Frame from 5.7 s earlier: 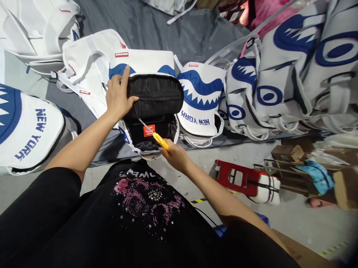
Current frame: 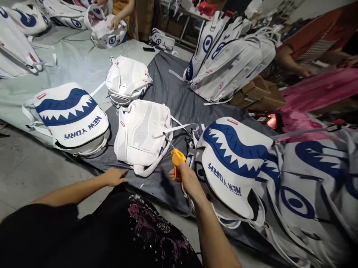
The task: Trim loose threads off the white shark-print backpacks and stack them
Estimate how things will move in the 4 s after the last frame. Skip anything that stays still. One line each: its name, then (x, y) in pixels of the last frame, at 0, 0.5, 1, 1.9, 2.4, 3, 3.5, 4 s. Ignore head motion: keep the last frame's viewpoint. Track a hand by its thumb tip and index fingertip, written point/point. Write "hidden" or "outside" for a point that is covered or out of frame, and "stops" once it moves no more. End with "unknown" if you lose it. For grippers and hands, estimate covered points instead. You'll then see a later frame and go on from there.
yellow air blow gun: (177, 160) (162, 130) (146, 131) (184, 159) (181, 151) (149, 181) stops
white shark-print backpack: (143, 134) (136, 131) (129, 132) (137, 140) (141, 142) (137, 137) (138, 130) hidden
left hand: (125, 180)/(127, 172) (119, 156)/(116, 146) (120, 139)/(124, 140) (133, 177)/(140, 164) (131, 151)/(133, 152) (116, 141)/(118, 146) (122, 138)/(125, 142) unknown
right hand: (182, 163)/(175, 170) (160, 127)/(163, 134) (146, 128)/(152, 134) (182, 162)/(185, 169) (180, 157)/(181, 163) (146, 184)/(151, 188) (144, 177)/(148, 182) (143, 180)/(146, 184)

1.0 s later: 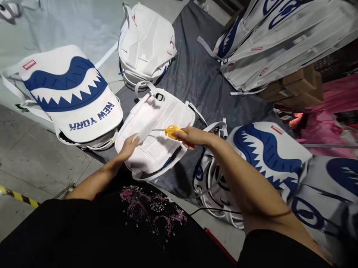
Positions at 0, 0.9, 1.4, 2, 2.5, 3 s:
yellow air blow gun: (173, 132) (220, 173) (217, 163) (168, 183) (164, 176) (165, 179)
white shark-print backpack: (156, 134) (167, 146) (172, 149) (166, 141) (166, 132) hidden
left hand: (138, 136)/(140, 135) (151, 177)/(158, 164) (150, 150)/(150, 150) (132, 136)/(134, 142) (138, 132)/(143, 139) unknown
right hand: (175, 128)/(180, 136) (218, 177)/(219, 183) (215, 170)/(213, 174) (166, 187)/(169, 189) (162, 178)/(164, 181) (162, 182)/(162, 184)

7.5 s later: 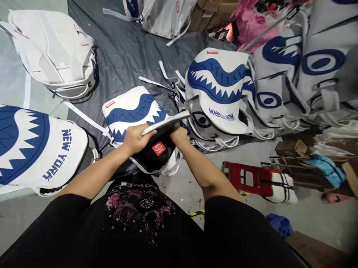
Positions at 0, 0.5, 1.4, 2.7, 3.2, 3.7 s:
yellow air blow gun: (180, 145) (182, 146) (180, 157) (152, 158) (164, 150) (169, 149)
white shark-print backpack: (143, 128) (147, 130) (151, 135) (152, 127) (158, 127) (161, 129)
left hand: (153, 128)/(147, 134) (150, 123)/(145, 128) (155, 122)/(146, 128) (148, 109)/(141, 118) (153, 109)/(144, 115) (151, 105)/(144, 112)
right hand: (170, 129)/(173, 130) (181, 146)/(188, 151) (177, 158)/(182, 164) (156, 161)/(159, 161) (161, 154)/(163, 154) (166, 151)/(167, 154)

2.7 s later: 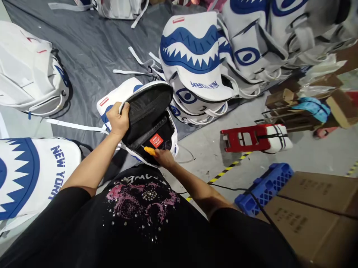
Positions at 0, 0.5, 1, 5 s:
yellow air blow gun: (150, 151) (160, 140) (164, 137) hidden
white shark-print backpack: (137, 121) (145, 119) (149, 120) (144, 134)
left hand: (127, 104)/(125, 114) (132, 102)/(127, 111) (131, 99)/(126, 109) (124, 140)/(117, 138)
right hand: (155, 152)/(158, 151) (158, 144)/(160, 144) (161, 140)/(164, 143) unknown

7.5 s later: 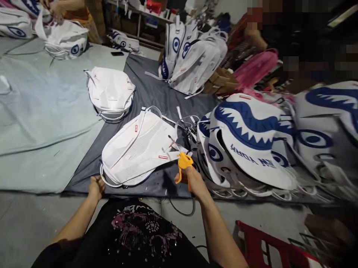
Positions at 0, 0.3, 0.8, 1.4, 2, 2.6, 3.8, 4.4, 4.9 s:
yellow air blow gun: (184, 164) (175, 146) (197, 141) (153, 151) (157, 132) (200, 161) (153, 191) (156, 194) (138, 210)
white shark-print backpack: (140, 150) (141, 147) (141, 149) (141, 147) (139, 149) (143, 151) (144, 144) (147, 141) (147, 143)
left hand: (103, 160)/(99, 155) (129, 157)/(121, 143) (114, 151)/(121, 158) (117, 154)/(121, 157) (126, 159)/(124, 154) (137, 162)/(141, 164) (127, 149)/(126, 153) (131, 149)/(132, 153) (132, 148)/(134, 153)
right hand: (187, 160)/(177, 163) (177, 143)/(174, 148) (195, 138)/(204, 147) (150, 152)/(161, 155) (154, 140)/(160, 144) (197, 164)/(207, 173) (152, 196)/(156, 195) (154, 194)/(155, 196) (134, 216)/(136, 218)

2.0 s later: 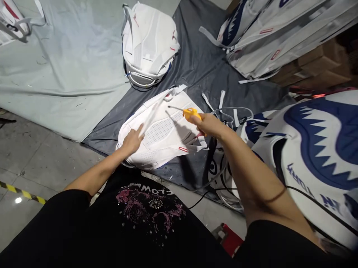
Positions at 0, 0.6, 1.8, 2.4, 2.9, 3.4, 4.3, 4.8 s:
yellow air blow gun: (191, 115) (236, 168) (160, 174) (163, 177) (141, 184) (136, 182) (158, 184) (171, 185)
white shark-print backpack: (159, 129) (164, 132) (167, 125) (172, 123) (172, 125) (166, 126) (170, 141) (179, 140)
left hand: (143, 134)/(142, 128) (154, 142)/(156, 144) (146, 125)/(145, 128) (151, 125)/(151, 130) (153, 125)/(153, 131) (143, 155)/(159, 154) (133, 155)/(147, 148) (186, 151)/(175, 150)
right hand: (183, 124)/(188, 131) (231, 170)/(238, 184) (158, 178)/(162, 178) (160, 177)/(161, 179) (137, 188)/(138, 189) (133, 185)/(133, 186) unknown

